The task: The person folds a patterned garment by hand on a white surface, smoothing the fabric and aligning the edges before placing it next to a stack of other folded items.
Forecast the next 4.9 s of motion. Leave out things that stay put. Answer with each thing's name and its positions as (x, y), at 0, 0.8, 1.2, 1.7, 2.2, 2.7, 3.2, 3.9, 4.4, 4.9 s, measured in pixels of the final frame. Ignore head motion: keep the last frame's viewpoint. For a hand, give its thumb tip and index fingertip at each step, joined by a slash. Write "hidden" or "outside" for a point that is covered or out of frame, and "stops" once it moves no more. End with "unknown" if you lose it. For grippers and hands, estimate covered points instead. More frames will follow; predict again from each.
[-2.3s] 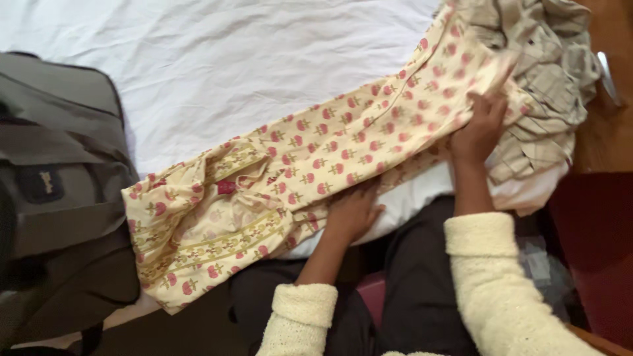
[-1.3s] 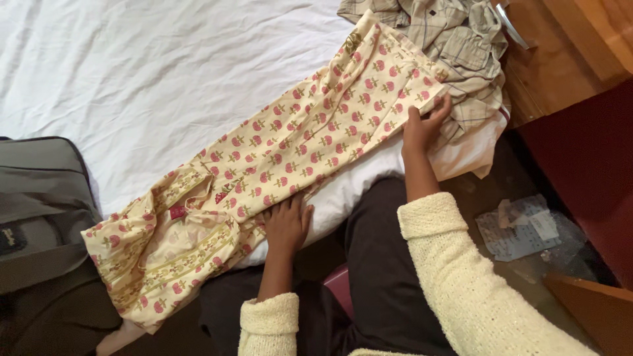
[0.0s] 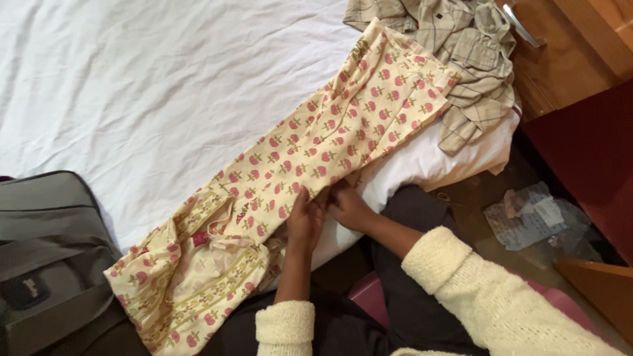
cream garment with pink floral print: (282, 173) (291, 170) (287, 175) (287, 160) (285, 159) (285, 153) (282, 153) (281, 147) (278, 159) (276, 166)
left hand: (301, 189)/(311, 175) (329, 211)/(322, 196) (354, 230)/(347, 208) (235, 154)/(231, 149) (242, 142)/(236, 147) (245, 130)/(241, 137) (297, 166)/(282, 145) (276, 190)/(259, 175) (311, 206)/(302, 186) (310, 199)/(302, 181)
right hand: (332, 198)/(326, 182) (383, 63)/(387, 43) (415, 37)/(411, 47) (409, 62)/(413, 48) (382, 44)/(397, 41) (377, 18)/(385, 15) (328, 155)/(315, 126) (423, 78)/(431, 59) (425, 90)/(443, 82) (421, 95)/(445, 83)

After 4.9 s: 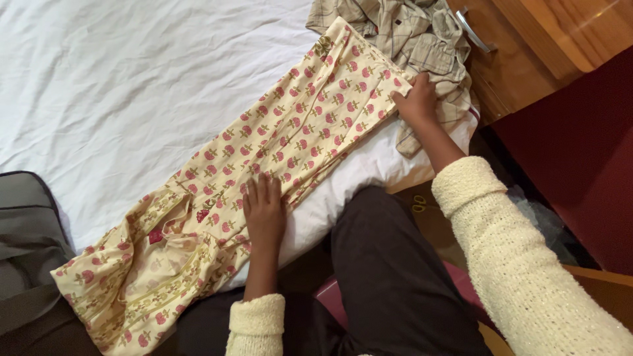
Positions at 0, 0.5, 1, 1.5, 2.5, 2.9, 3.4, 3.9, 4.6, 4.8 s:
cream garment with pink floral print: (249, 163) (249, 158) (243, 157) (241, 158) (212, 203) (207, 205) (202, 201) (249, 175) (250, 169) (248, 166)
left hand: (283, 196)/(274, 178) (271, 190)/(263, 169) (289, 195)/(276, 174) (299, 197)/(278, 173) (214, 219)/(207, 207) (219, 226)/(209, 211) (211, 221)/(208, 200) (264, 211)/(245, 189) (283, 215)/(265, 188) (276, 212)/(267, 186)
right hand: (393, 95)/(415, 83) (386, 36)/(391, 26) (393, 81)/(406, 69) (374, 83)/(376, 80) (257, 221)/(250, 190) (272, 193)/(272, 162) (245, 203)/(237, 190) (423, 84)/(418, 79) (390, 41)/(404, 17) (412, 30)/(442, 6)

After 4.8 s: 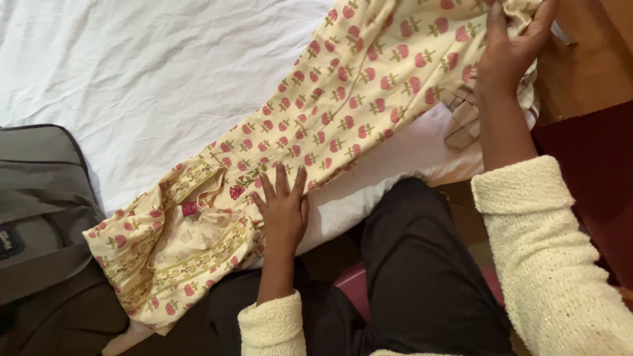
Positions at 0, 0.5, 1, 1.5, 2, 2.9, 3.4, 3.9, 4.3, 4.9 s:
cream garment with pink floral print: (285, 146) (285, 146) (288, 148) (289, 150) (287, 147) (291, 155) (286, 153) (288, 153) (291, 157) (290, 160)
left hand: (306, 198)/(301, 170) (321, 199)/(308, 168) (324, 197)/(312, 164) (319, 192)/(314, 164) (310, 189)/(308, 163) (338, 207)/(340, 191) (338, 211)/(352, 196) (333, 205)/(342, 186) (318, 210)/(328, 195) (285, 208)/(286, 185)
right hand: (492, 15)/outside (428, 92)/(464, 61) (334, 100)/(336, 70) (387, 86)/(394, 55) (407, 125)/(432, 111) (418, 119)/(454, 109) (396, 124)/(411, 109) (406, 134)/(401, 129) (437, 169)/(434, 160) (476, 135)/(477, 127)

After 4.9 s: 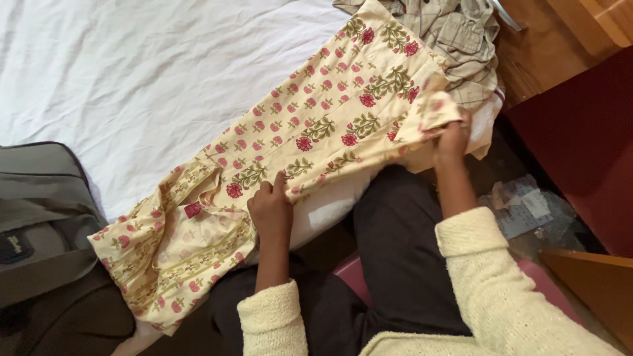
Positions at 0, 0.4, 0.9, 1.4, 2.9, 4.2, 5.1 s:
cream garment with pink floral print: (280, 151) (280, 158) (282, 164) (285, 163) (284, 149) (286, 146) (281, 143)
left hand: (280, 195)/(279, 173) (278, 211)/(279, 189) (275, 215)/(280, 197) (276, 213)/(279, 195) (276, 167)/(265, 156) (262, 172)/(271, 165) (253, 167)/(250, 148)
right hand: (449, 112)/(449, 105) (486, 111)/(479, 95) (487, 146)/(480, 142) (487, 158)/(481, 145) (412, 75)/(407, 75) (441, 77)/(446, 79) (436, 57)/(443, 61)

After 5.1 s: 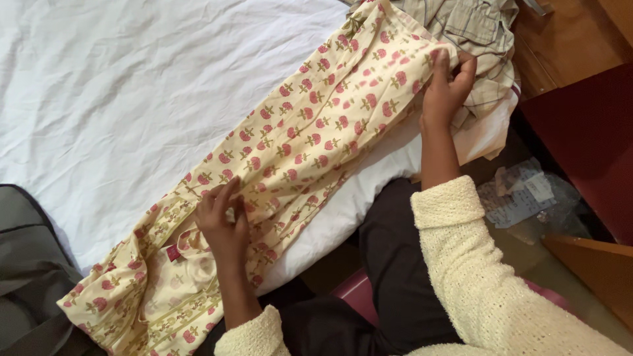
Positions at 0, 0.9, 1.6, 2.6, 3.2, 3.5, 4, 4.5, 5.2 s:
cream garment with pink floral print: (272, 168) (274, 170) (274, 173) (282, 180) (284, 185) (286, 187) (276, 184) (276, 188) (285, 182)
left hand: (242, 199)/(237, 180) (243, 200)/(233, 194) (288, 218)/(283, 199) (304, 235)/(311, 227) (318, 256)/(324, 247) (311, 249)/(318, 238) (250, 221)/(248, 214) (309, 243)/(320, 235) (225, 170)/(222, 162)
right hand: (441, 56)/(448, 58) (431, 63)/(436, 68) (422, 75)/(440, 58) (479, 138)/(451, 121) (491, 163)/(489, 152) (492, 167)/(503, 159) (437, 20)/(425, 12) (503, 100)/(491, 84) (487, 141)/(476, 123)

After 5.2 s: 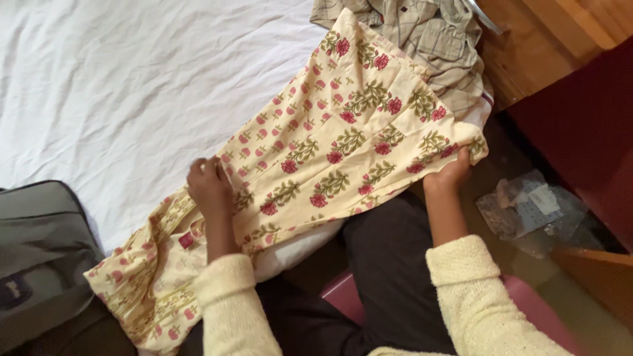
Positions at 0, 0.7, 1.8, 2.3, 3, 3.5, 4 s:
cream garment with pink floral print: (277, 180) (284, 161) (266, 153) (268, 153) (276, 155) (274, 159) (265, 164)
left hand: (224, 167)/(222, 160) (244, 124)/(242, 126) (300, 45)/(298, 59) (318, 34)/(315, 33) (371, 43)/(356, 28) (344, 102)/(333, 79) (297, 213)/(282, 191)
right hand: (468, 145)/(459, 129) (480, 141)/(469, 125) (477, 142)/(463, 127) (479, 140)/(466, 127) (475, 138)/(462, 123) (473, 137)/(460, 122) (478, 132)/(465, 114)

